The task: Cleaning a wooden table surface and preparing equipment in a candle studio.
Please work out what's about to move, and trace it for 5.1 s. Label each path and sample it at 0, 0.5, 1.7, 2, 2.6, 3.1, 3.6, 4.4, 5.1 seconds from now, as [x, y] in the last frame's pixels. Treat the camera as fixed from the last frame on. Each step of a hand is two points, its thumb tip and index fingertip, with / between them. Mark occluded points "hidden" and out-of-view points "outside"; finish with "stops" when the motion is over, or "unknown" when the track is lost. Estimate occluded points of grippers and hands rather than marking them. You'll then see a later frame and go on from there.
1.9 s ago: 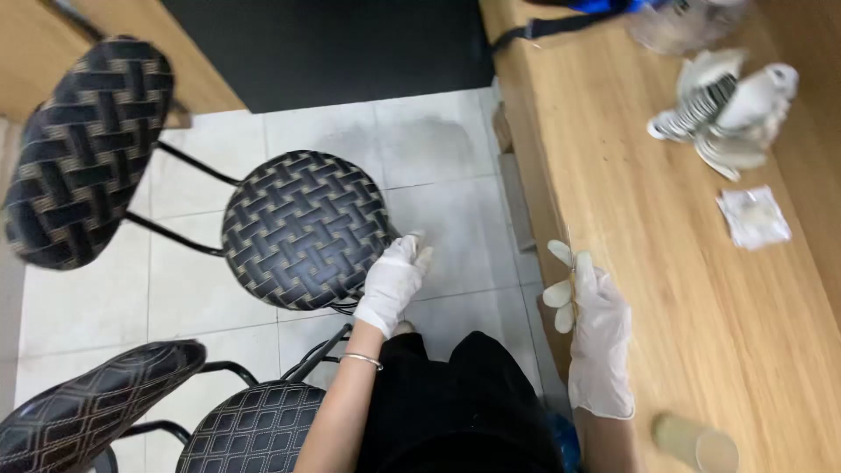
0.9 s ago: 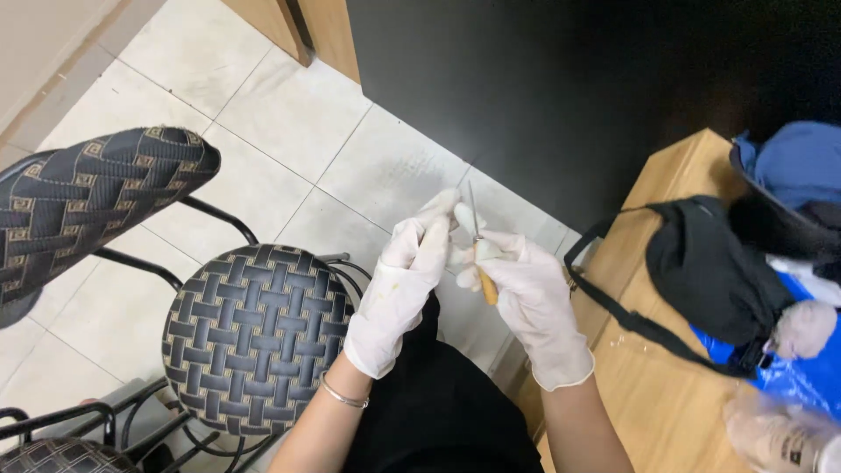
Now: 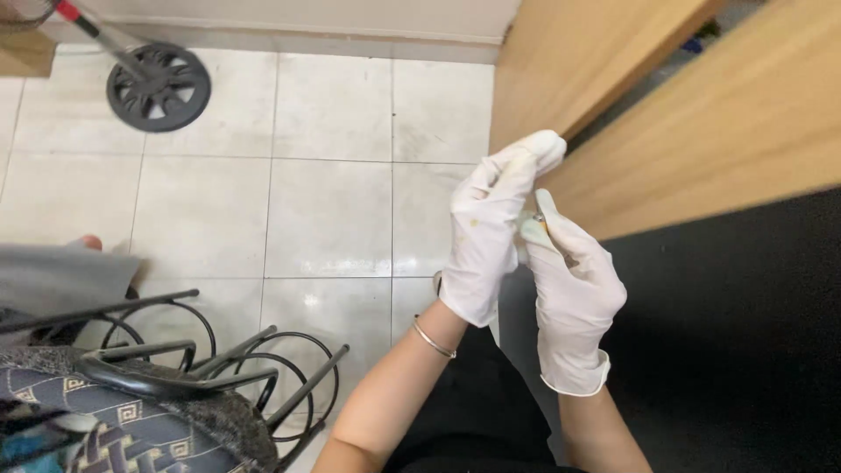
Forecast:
awl with wooden handle: [536, 221] [362, 18] outside outside outside outside hidden hidden hidden
left hand: [523, 162]/[539, 145] [222, 18]/outside outside outside outside outside outside outside outside/[7, 133]
right hand: [533, 235]/[548, 209] outside/[349, 14] outside outside outside outside outside outside outside/[74, 148]

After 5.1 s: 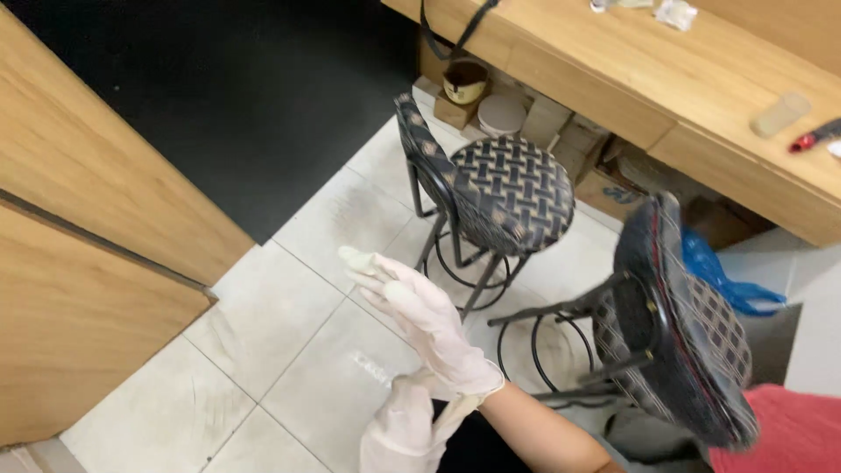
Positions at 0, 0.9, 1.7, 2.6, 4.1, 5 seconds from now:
translucent cylindrical cup: [781, 114] [781, 114] [781, 114] [781, 114] [659, 19] [650, 20]
black heat gun with red nozzle: [821, 134] [821, 134] [821, 134] [821, 134] [814, 135] outside
left hand: [466, 401]/[441, 381] [297, 72]/[304, 67] outside outside [680, 26]/[679, 1] outside
right hand: [395, 282]/[366, 259] outside outside [722, 33]/[718, 37] outside outside

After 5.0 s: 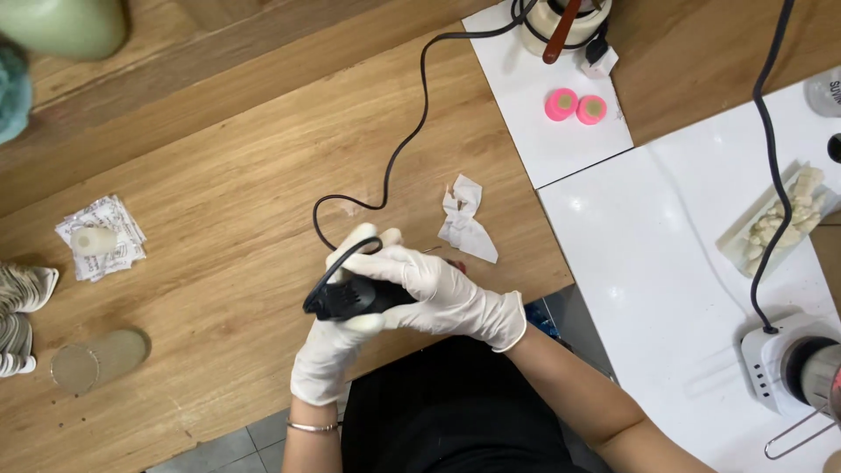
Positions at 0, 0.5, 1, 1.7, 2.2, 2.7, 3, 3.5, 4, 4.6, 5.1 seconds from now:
black heat gun with red nozzle: [374, 293] [365, 309] [397, 252] [345, 310] [336, 158] [441, 7] outside outside [484, 7] [489, 13] [507, 34]
left hand: [384, 320]/[363, 227] [360, 342]/[362, 263] [419, 262]/[359, 171] [386, 305]/[382, 257] [355, 146]/[325, 100] outside outside outside outside [520, 0]/outside [533, 32]/[515, 7]
right hand: [376, 325]/[351, 267] [367, 336]/[333, 287] [408, 279]/[412, 236] [345, 253]/[323, 224] [422, 204]/[422, 180] [453, 243]/[451, 196] [453, 240]/[451, 200] [456, 237]/[454, 199] stops

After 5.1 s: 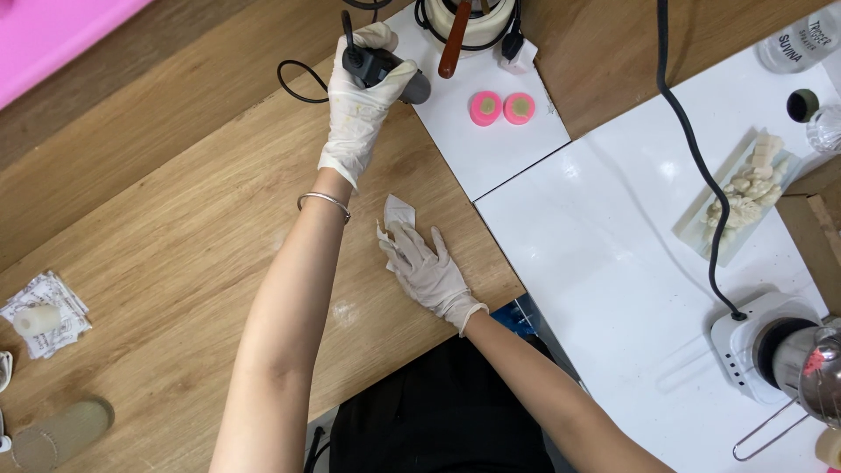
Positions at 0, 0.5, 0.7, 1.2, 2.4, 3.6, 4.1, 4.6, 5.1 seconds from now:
black heat gun with red nozzle: [385, 72] [408, 100] [408, 91] [417, 81] [334, 78] hidden [373, 111] [366, 143] [381, 148]
crumpled white tissue: [397, 219] [397, 220] [397, 223] [453, 217] [469, 79] hidden [488, 168] [473, 131] [495, 116]
small round pink mold: [519, 108] [519, 108] [519, 108] [519, 108] [519, 108] [519, 108] [519, 108] [519, 108] [496, 92]
left hand: [410, 68]/[382, 46] [432, 98]/[406, 75] [430, 84]/[403, 66] [429, 71]/[402, 48] [313, 75]/[290, 58] [292, 163]/[279, 129] [357, 121]/[351, 109] [385, 147]/[355, 122] [401, 148]/[370, 129]
right hand: [397, 270]/[385, 239] [400, 269]/[387, 240] [409, 262]/[392, 246] [479, 252]/[459, 238] [432, 66]/[464, 59] [395, 122]/[395, 104] [476, 222]/[473, 190] [477, 141]/[476, 130] [495, 135]/[498, 123]

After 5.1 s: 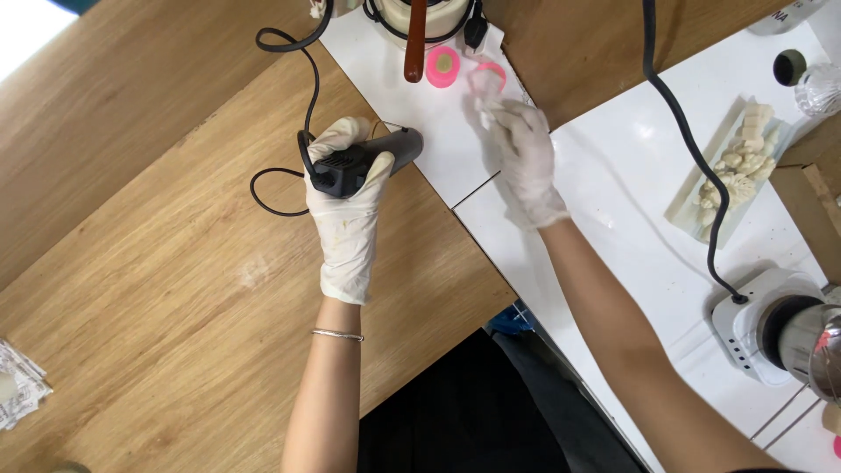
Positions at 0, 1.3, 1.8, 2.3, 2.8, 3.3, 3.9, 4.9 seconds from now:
black heat gun with red nozzle: [367, 160] [441, 103] [471, 106] [503, 101] [485, 97] [475, 107] [434, 103] [355, 135]
crumpled white tissue: [486, 102] [555, 166] [555, 167] [552, 169] [553, 170] [553, 168] [549, 171] [495, 107]
left hand: [390, 158]/[352, 140] [459, 102]/[425, 79] [497, 107]/[468, 75] [533, 103]/[511, 76] [515, 99]/[492, 71] [501, 106]/[480, 77] [457, 100]/[437, 72] [372, 135]/[336, 109]
right hand: [490, 126]/[492, 112] [550, 197]/[553, 183] [549, 198]/[552, 184] [547, 200]/[551, 187] [547, 200]/[551, 189] [547, 198]/[552, 185] [545, 198]/[548, 190] [477, 134]/[484, 108]

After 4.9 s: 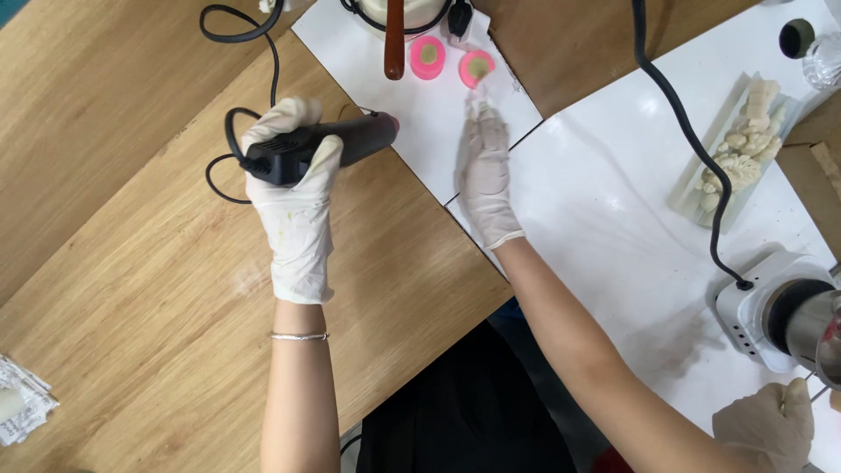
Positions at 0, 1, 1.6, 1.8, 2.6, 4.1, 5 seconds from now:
black heat gun with red nozzle: [323, 147] [293, 162] [342, 154] [382, 160] [395, 196] [438, 169] [442, 164]
crumpled white tissue: [480, 100] [449, 135] [522, 185] [554, 169] stops
left hand: [342, 145]/[301, 121] [308, 161]/[259, 135] [359, 150]/[318, 124] [410, 158]/[376, 127] [422, 200]/[390, 173] [464, 173]/[435, 141] [468, 168]/[441, 136]
right hand: [463, 129]/[468, 102] [460, 179]/[441, 153] [516, 204]/[515, 203] [544, 209]/[541, 178] [544, 219]/[541, 191] [548, 211]/[539, 187] [545, 212]/[541, 185]

